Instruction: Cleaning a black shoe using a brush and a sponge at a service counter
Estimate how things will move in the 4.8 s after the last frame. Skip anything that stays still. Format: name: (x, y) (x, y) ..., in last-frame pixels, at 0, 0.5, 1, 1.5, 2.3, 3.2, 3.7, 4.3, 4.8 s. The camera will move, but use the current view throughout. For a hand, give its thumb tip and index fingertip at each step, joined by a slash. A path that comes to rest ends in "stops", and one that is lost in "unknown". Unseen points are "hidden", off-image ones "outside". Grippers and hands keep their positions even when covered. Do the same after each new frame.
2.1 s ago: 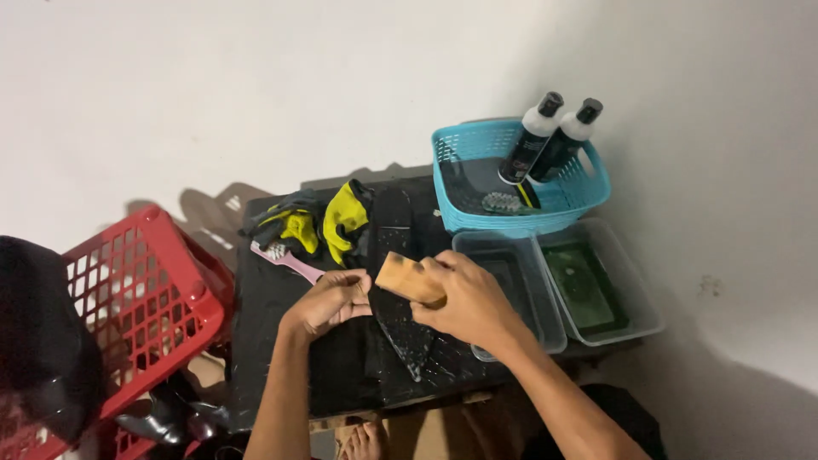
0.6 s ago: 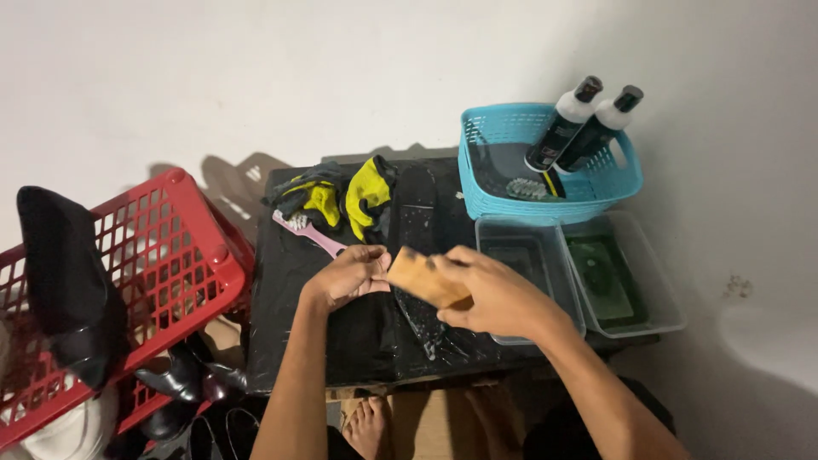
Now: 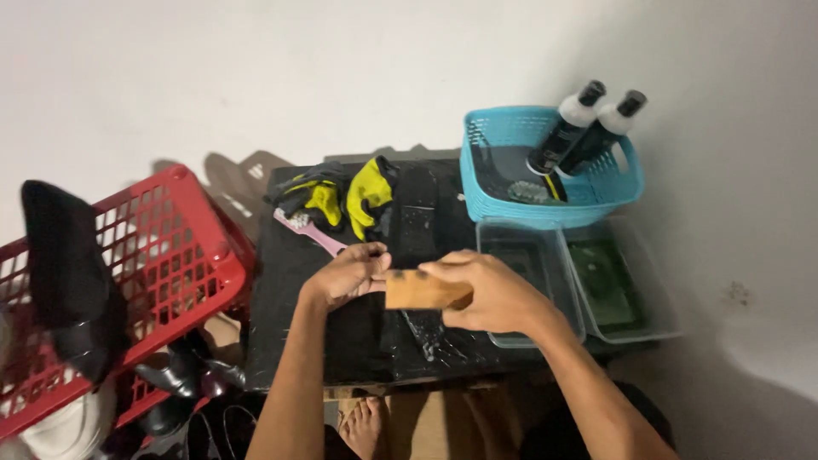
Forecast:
wooden scrub brush: (428, 290) (434, 273) (430, 268) (443, 252) (438, 257) (435, 265) (438, 251) (436, 248) (432, 244)
right hand: (447, 314)/(423, 268) (450, 299)/(432, 251) (436, 300)/(429, 253) (449, 284)/(447, 236) (440, 289)/(441, 241) (439, 300)/(441, 259) (441, 290)/(446, 241) (440, 286)/(450, 250) (432, 282)/(446, 255)

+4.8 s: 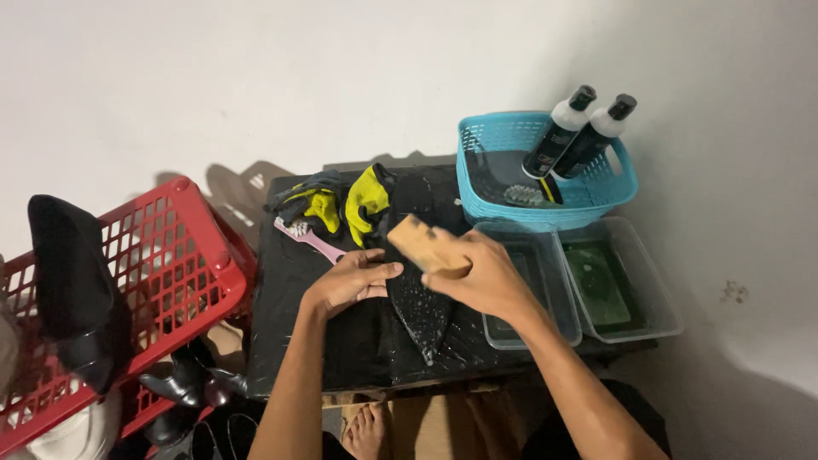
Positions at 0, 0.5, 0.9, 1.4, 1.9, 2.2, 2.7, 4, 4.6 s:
wooden scrub brush: (428, 248) (429, 240) (425, 248) (426, 246) (424, 248) (424, 247) (422, 248) (431, 256) (431, 331)
right hand: (429, 286)/(443, 259) (425, 276)/(441, 241) (425, 286)/(431, 234) (424, 282)/(433, 233) (422, 281)/(430, 233) (420, 282)/(430, 234) (420, 282)/(428, 236) (436, 297)/(447, 274) (456, 339)/(421, 306)

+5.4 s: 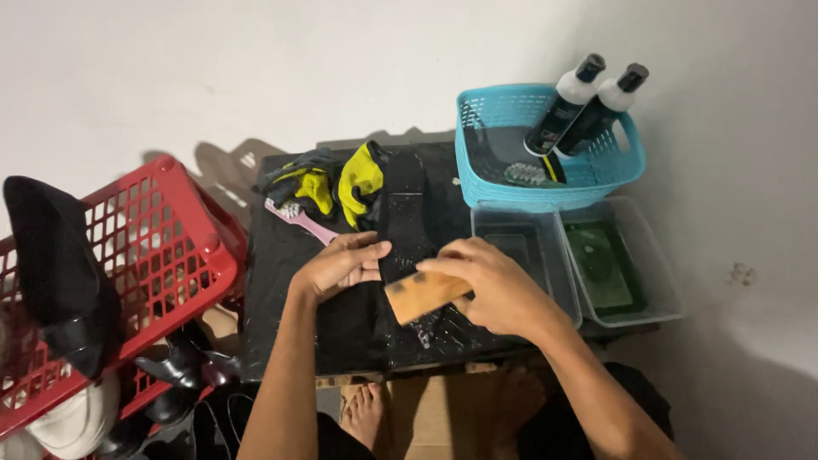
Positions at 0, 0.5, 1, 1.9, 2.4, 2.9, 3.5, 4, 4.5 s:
wooden scrub brush: (427, 293) (422, 318) (418, 311) (442, 247) (422, 229) (434, 232) (436, 189) (442, 180) (432, 192)
left hand: (387, 247)/(381, 242) (391, 248)/(390, 241) (383, 249)/(381, 243) (390, 247)/(397, 245) (399, 244)/(397, 237) (400, 253)/(391, 251) (401, 251)/(391, 243) (399, 255)/(406, 251) (398, 250)/(404, 248)
right hand: (463, 301)/(424, 270) (452, 332)/(418, 296) (443, 333)/(425, 296) (448, 284)/(453, 255) (421, 253)/(426, 213) (432, 265)/(438, 218) (423, 219)/(439, 177) (430, 207)/(449, 167) (419, 220)/(436, 172)

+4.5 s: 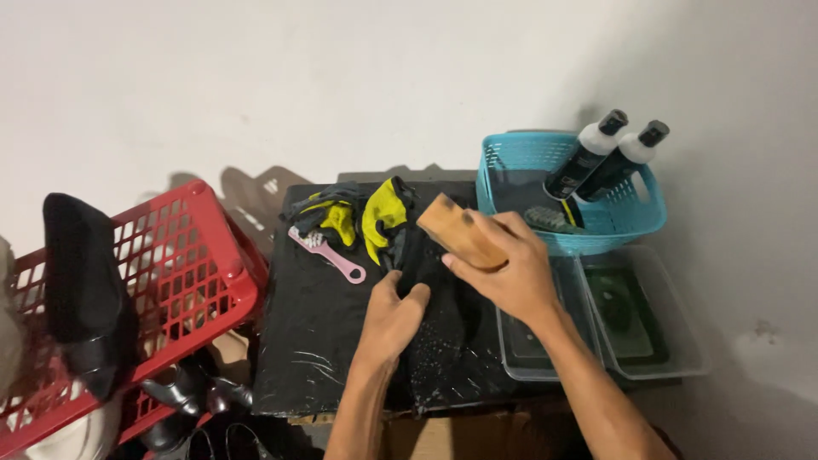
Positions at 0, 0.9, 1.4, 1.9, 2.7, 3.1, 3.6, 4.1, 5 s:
wooden scrub brush: (461, 233) (459, 240) (476, 220) (466, 227) (469, 220) (468, 226) (465, 217) (457, 225) (461, 228)
left hand: (425, 288)/(429, 285) (420, 301)/(425, 294) (418, 298)/(403, 282) (410, 303)/(420, 293) (419, 298)/(424, 290) (410, 293)/(416, 290) (405, 291)/(410, 289) (404, 295)/(404, 294) (403, 296)/(399, 294)
right hand: (446, 259)/(467, 214) (447, 269)/(464, 231) (466, 243)/(485, 210) (460, 261)/(474, 213) (465, 246)/(481, 211) (460, 257)/(476, 221) (461, 242)/(484, 197) (446, 248)/(460, 208) (449, 251)/(464, 208)

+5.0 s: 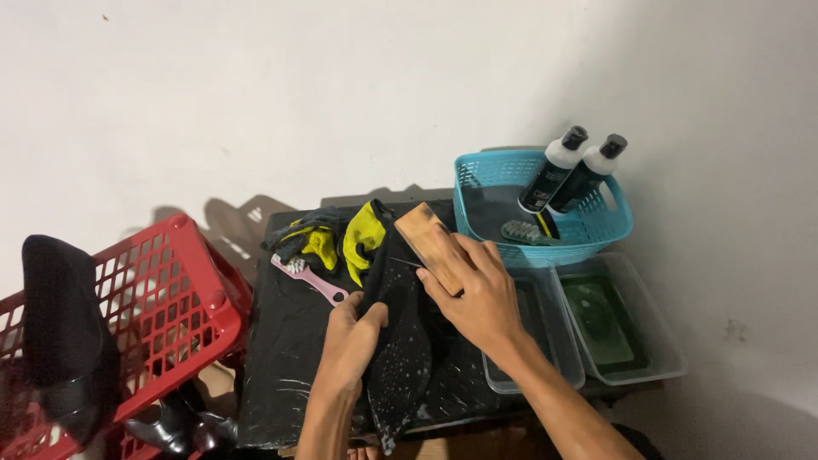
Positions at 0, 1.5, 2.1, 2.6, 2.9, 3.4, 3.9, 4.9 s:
wooden scrub brush: (435, 248) (436, 241) (447, 247) (441, 241) (449, 236) (437, 242) (432, 253) (426, 254)
left hand: (383, 317)/(378, 316) (389, 309)/(393, 298) (393, 309)/(396, 306) (396, 311)/(400, 300) (397, 309)/(400, 298) (394, 314)/(398, 303) (395, 316)/(397, 307) (388, 307)/(391, 306)
right hand: (425, 271)/(435, 229) (441, 276)/(449, 231) (450, 282)/(462, 234) (441, 272)/(461, 226) (446, 271)/(474, 228) (433, 275)/(458, 229) (431, 288)/(450, 232) (426, 288)/(450, 238)

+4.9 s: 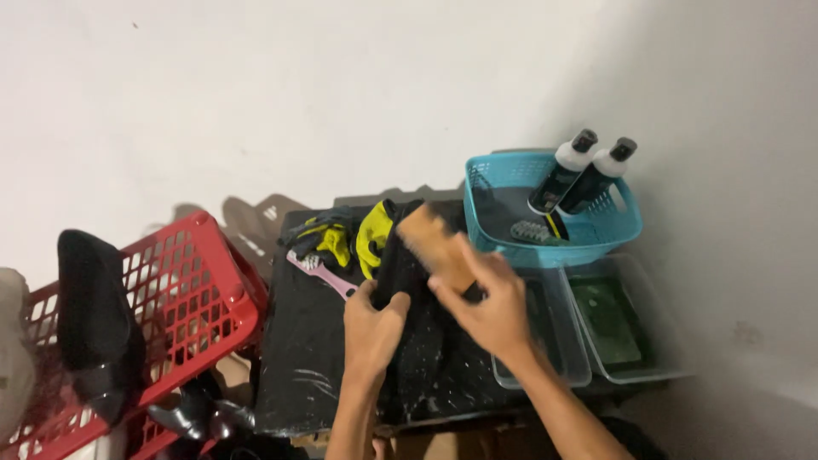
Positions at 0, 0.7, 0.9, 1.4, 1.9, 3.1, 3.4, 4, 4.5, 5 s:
black pointed-toe shoe: (418, 307) (418, 306) (414, 304) (408, 302) (409, 304) (417, 301) (412, 296) (416, 295) (416, 290) (408, 287)
wooden scrub brush: (437, 249) (444, 240) (430, 257) (418, 268) (435, 262) (437, 265) (507, 258) (625, 315) (617, 316) (613, 319)
left hand: (399, 299)/(402, 299) (406, 298)/(395, 286) (397, 297)/(397, 296) (389, 295)/(389, 297) (390, 295)/(392, 292) (405, 300)/(401, 290) (403, 300)/(401, 290) (401, 290)/(395, 292) (399, 283)/(396, 284) (393, 288)/(389, 286)
right hand: (437, 282)/(461, 235) (440, 269)/(467, 229) (427, 287)/(450, 242) (418, 301)/(439, 251) (437, 291)/(457, 247) (430, 300)/(448, 246) (509, 274)/(508, 257) (632, 315)/(637, 309) (605, 315)/(624, 323) (598, 318)/(620, 319)

